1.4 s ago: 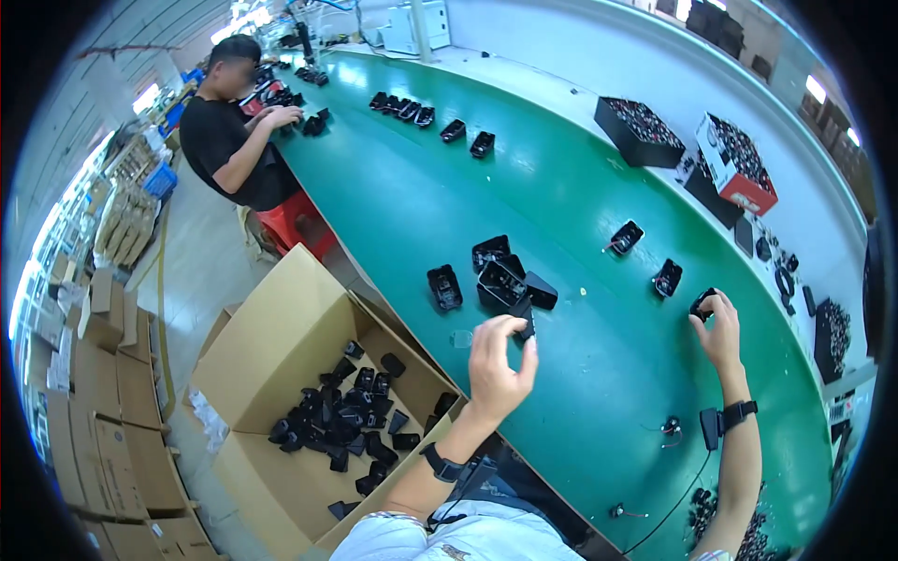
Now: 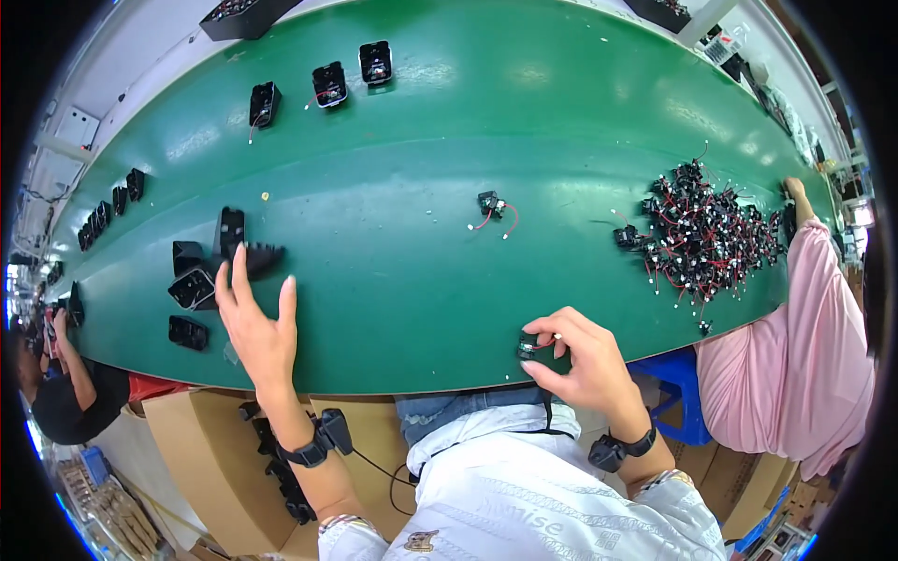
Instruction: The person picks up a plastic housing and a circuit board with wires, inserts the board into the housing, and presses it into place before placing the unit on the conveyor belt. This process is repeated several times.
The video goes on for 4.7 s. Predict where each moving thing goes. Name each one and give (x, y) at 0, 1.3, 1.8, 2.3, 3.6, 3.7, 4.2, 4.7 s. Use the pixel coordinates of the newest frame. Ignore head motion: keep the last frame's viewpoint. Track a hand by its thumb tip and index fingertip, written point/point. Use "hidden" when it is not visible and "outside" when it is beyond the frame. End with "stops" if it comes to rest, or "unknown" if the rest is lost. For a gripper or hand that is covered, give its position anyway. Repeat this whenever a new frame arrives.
black plastic housing: (261, 258) (449, 370) (450, 372) (458, 368) (442, 367) (452, 372) (461, 376) (471, 355)
small circuit board with wires: (529, 345) (465, 390) (458, 382) (467, 380) (446, 395) (452, 397) (444, 397) hidden
left hand: (279, 284)/(236, 255) (461, 431)/(433, 316) (488, 419)/(423, 327) (493, 415)/(434, 322) (489, 415)/(434, 315) (492, 415)/(442, 316) (491, 422)/(456, 325) (510, 366)/(459, 294)
right hand: (537, 357)/(534, 331) (478, 383)/(485, 378) (490, 366)/(499, 365) (503, 373)/(505, 341) (475, 387)/(481, 378) (477, 384)/(483, 377) (493, 394)/(476, 374) (500, 387)/(498, 365)

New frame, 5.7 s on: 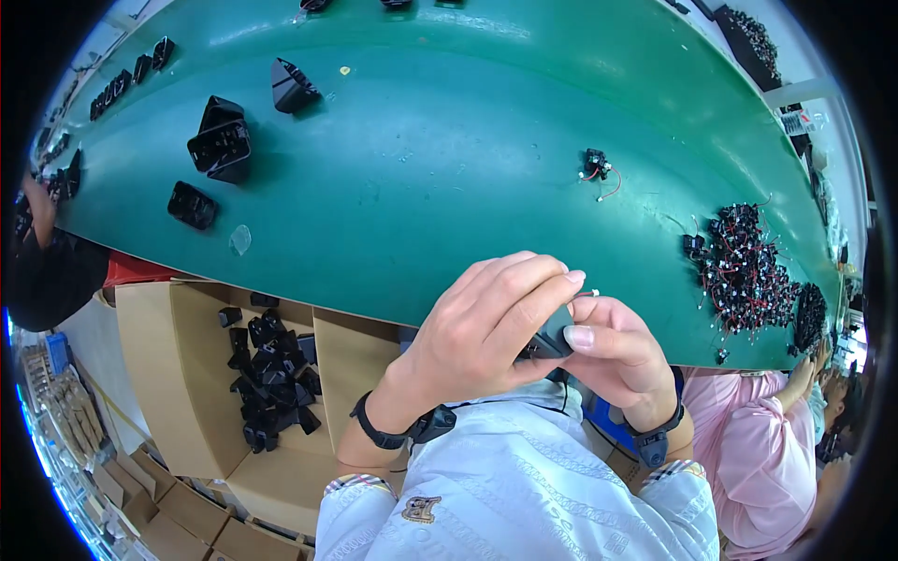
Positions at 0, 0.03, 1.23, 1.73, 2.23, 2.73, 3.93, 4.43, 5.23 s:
black plastic housing: (553, 334) (551, 336) (571, 328) (604, 306) outside outside stops
black plastic housing: (292, 87) (292, 87) (292, 87) (292, 87) (292, 87) (292, 87) (570, 257) (570, 269) (566, 278)
small circuit board with wires: hidden hidden hidden hidden hidden hidden (613, 256) (592, 282) (589, 270)
left hand: (559, 337)/(575, 277) (560, 342)/(576, 282) (571, 381)/(586, 270) (590, 340)/(607, 253) (437, 213)/(405, 164) (396, 202)/(383, 172) (562, 295)/(552, 224) (565, 316)/(553, 234) (558, 323)/(545, 231)
right hand: (576, 325)/(541, 327) (573, 330)/(541, 332) (549, 353)/(556, 335) (632, 324)/(589, 326) (514, 22)/(535, 31) (489, 20)/(521, 1) (625, 273)/(613, 242) (590, 296)/(606, 251) (586, 293)/(604, 283)

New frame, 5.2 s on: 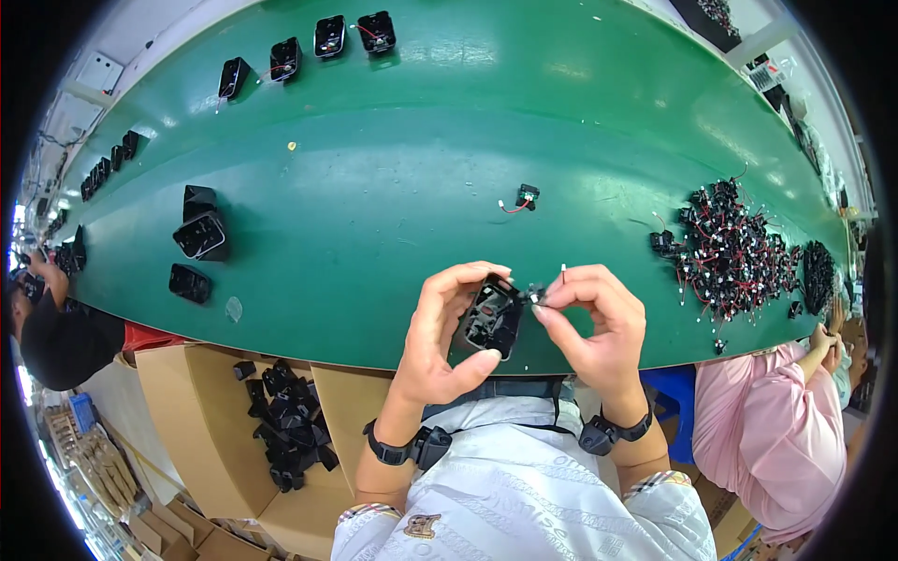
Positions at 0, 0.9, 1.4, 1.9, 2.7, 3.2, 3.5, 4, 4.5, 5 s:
black plastic housing: (492, 317) (458, 317) (463, 326) (468, 322) (464, 326) (466, 338) (461, 339) (483, 316) (518, 327) (471, 248)
small circuit board with wires: (536, 296) (487, 335) (473, 339) (481, 338) (475, 348) (467, 355) (461, 351) hidden hidden hidden
left hand: (500, 357)/(482, 269) (387, 269)/(472, 285) (413, 274)/(485, 300) (421, 274)/(486, 299) (413, 303)/(474, 295) (420, 307)/(482, 308) (419, 311)/(477, 310) (449, 277)/(475, 282) (497, 280)/(507, 285) (422, 266)/(442, 227)
right hand: (538, 319)/(552, 307) (492, 346)/(495, 327) (483, 339)/(491, 327) (499, 342)/(491, 338) (495, 366)/(488, 319) (475, 359)/(494, 360) (482, 352)/(479, 352) (497, 356)/(507, 327) (543, 331)/(531, 294) (504, 253)/(512, 202)

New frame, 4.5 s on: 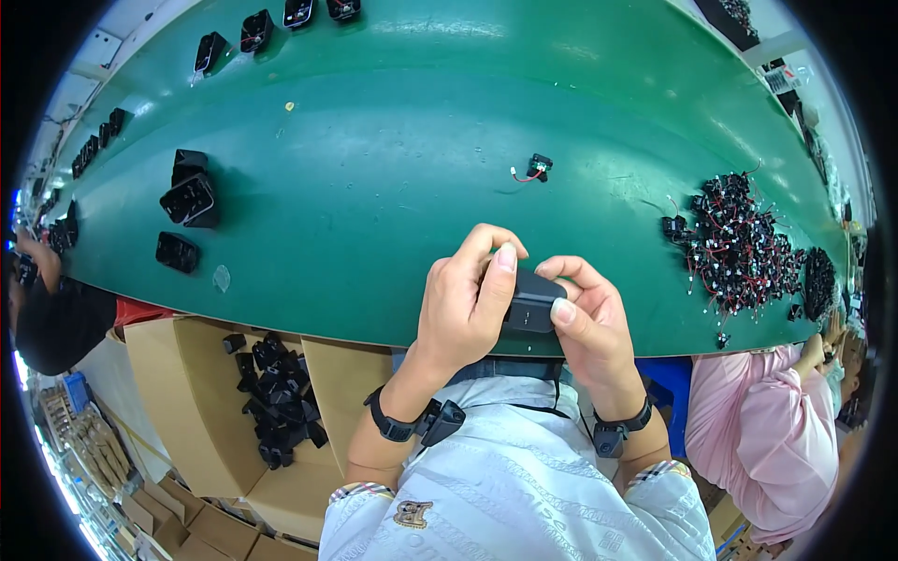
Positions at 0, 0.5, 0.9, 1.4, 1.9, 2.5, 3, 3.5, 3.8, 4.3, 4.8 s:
black plastic housing: (530, 302) (489, 200) (474, 2) (428, 3) stops
black plastic housing: (187, 198) (187, 198) (187, 198) (187, 198) (188, 160) (335, 246) (485, 278) (452, 327) (473, 347) (487, 333) (479, 326)
small circuit board with wires: (539, 167) (539, 167) (539, 167) (539, 167) (525, 170) (520, 168) (524, 265) (526, 344) (482, 357) (473, 337) (464, 320)
left hand: (507, 249)/(515, 256) (426, 229)/(448, 190) (492, 254)/(481, 208) (368, 217)/(365, 196) (224, 182)/(183, 164) (335, 265)/(315, 228) (505, 285)/(461, 226) (407, 337)/(462, 248) (444, 352)/(496, 275) (451, 307)/(490, 256) (418, 314)/(465, 262)
right hand: (553, 308)/(540, 268) (520, 219)/(532, 163) (479, 55)/(480, 48) (548, 132)/(553, 106) (518, 181)/(518, 175) (505, 171)/(508, 163) (538, 271)/(551, 266) (539, 341)/(564, 349) (510, 367)/(512, 371) (494, 357)/(497, 354) (488, 366)/(490, 339)

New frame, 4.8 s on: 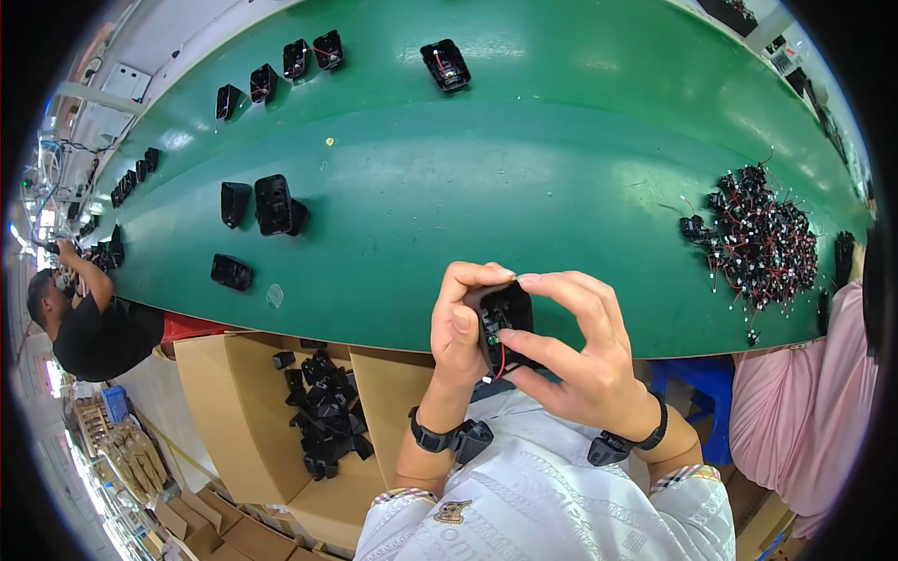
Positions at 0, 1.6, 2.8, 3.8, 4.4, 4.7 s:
black plastic housing: (505, 325) (490, 67) (455, 59) stops
black plastic housing: (272, 203) (271, 194) (520, 285) (497, 291) (488, 317) (483, 315)
black plastic housing: (295, 217) (295, 213) (357, 232) stops
small circuit board with wires: hidden hidden (626, 236) (566, 193) (518, 327) (489, 336)
left hand: (454, 317)/(496, 274) (304, 205)/(275, 180) (514, 305)/(493, 248) (489, 317)/(484, 252) (449, 314)/(483, 257) (445, 316)/(486, 261)
right hand: (519, 366)/(518, 339) (495, 97)/(499, 73) (615, 232)/(620, 219) (576, 199)/(569, 188) (532, 322)/(538, 315) (500, 342)/(501, 337)

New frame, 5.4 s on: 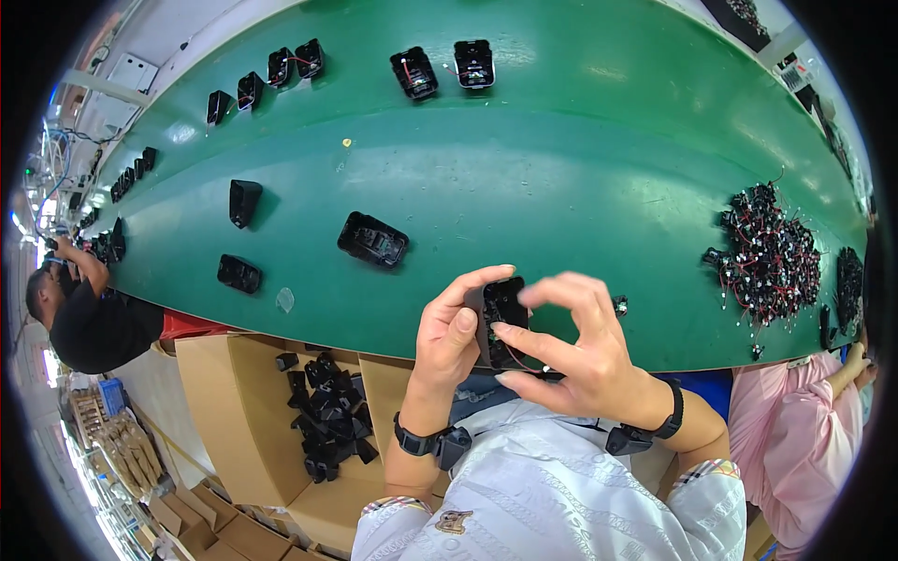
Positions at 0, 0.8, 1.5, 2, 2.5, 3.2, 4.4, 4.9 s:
black plastic housing: (502, 323) (563, 287) (581, 285) (576, 271) (572, 282) (555, 262) (601, 307) (583, 286)
left hand: (462, 315)/(502, 268) (554, 255)/(556, 245) (557, 265)/(551, 267) (551, 261)/(552, 262) (542, 261)/(550, 259) (531, 259)/(535, 236) (593, 314)/(573, 276) (582, 289)/(563, 262)
right hand: (519, 360)/(508, 335) (593, 331)/(564, 301) (622, 315)/(581, 299) (616, 293)/(579, 275) (580, 331)/(580, 292) (583, 313)/(568, 275) (614, 379)/(616, 347) (614, 344)/(597, 304)

